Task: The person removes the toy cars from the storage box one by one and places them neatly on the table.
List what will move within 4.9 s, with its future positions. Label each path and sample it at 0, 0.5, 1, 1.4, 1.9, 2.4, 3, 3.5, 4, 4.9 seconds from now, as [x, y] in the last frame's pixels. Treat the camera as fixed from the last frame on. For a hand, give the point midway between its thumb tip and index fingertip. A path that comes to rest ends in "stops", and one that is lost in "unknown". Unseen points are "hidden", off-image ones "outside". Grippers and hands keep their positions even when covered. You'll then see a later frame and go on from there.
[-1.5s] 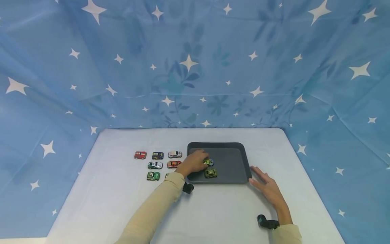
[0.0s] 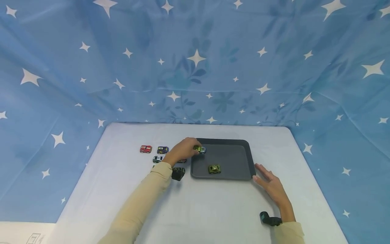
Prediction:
lime green and silver toy car: [199, 150] [182, 145] [164, 149] [151, 152] [144, 156] stops
left hand: [203, 150] [186, 147] [168, 150] [154, 153] [147, 157] [145, 159] [145, 160] [148, 152] [161, 140] [202, 140]

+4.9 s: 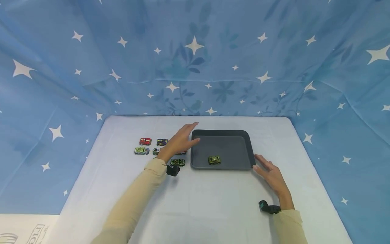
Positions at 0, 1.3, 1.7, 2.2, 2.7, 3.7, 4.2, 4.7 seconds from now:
olive green toy car: [215, 160] [215, 160] [216, 159] [215, 158] [209, 153] [180, 146] [165, 149] [150, 153]
left hand: [202, 132] [219, 157] [221, 160] [220, 158] [214, 153] [184, 147] [169, 149] [152, 155]

